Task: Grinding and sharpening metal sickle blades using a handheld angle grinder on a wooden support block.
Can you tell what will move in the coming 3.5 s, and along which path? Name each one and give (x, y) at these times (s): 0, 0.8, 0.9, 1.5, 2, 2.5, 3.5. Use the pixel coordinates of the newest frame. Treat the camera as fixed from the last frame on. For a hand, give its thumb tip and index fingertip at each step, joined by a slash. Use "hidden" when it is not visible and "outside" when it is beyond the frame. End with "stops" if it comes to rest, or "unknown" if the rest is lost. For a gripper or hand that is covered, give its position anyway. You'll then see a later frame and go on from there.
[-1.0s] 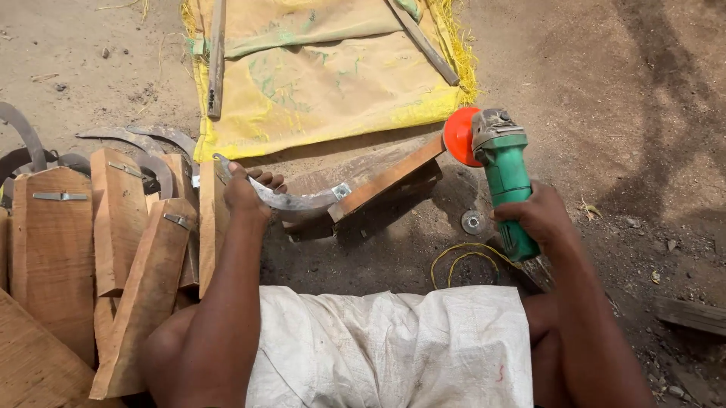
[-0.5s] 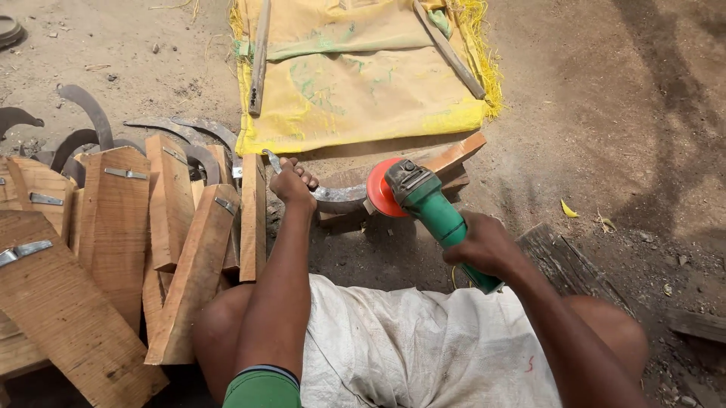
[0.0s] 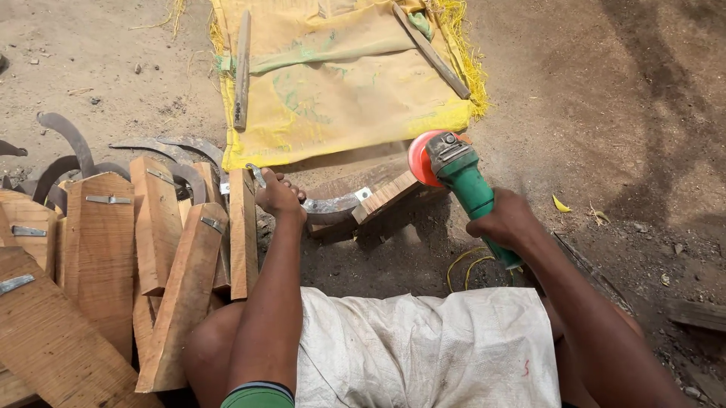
green angle grinder with orange disc: (467, 187) (478, 197) (454, 213) (488, 201) (529, 184) (524, 194) (525, 191)
curved sickle blade on wooden base: (372, 204) (376, 201) (380, 189) (381, 191) (380, 196) (369, 181) (399, 185)
left hand: (262, 169)/(279, 178) (264, 153)/(284, 163) (269, 140)/(289, 152) (269, 143)/(290, 156) (263, 147)/(284, 160) (309, 190)/(282, 168) (345, 198)/(334, 199)
right hand: (474, 232)/(486, 212) (489, 238)/(496, 220) (476, 259)/(480, 236) (500, 250)/(506, 232) (527, 223)/(532, 216) (513, 222)/(509, 216) (512, 224)/(512, 216)

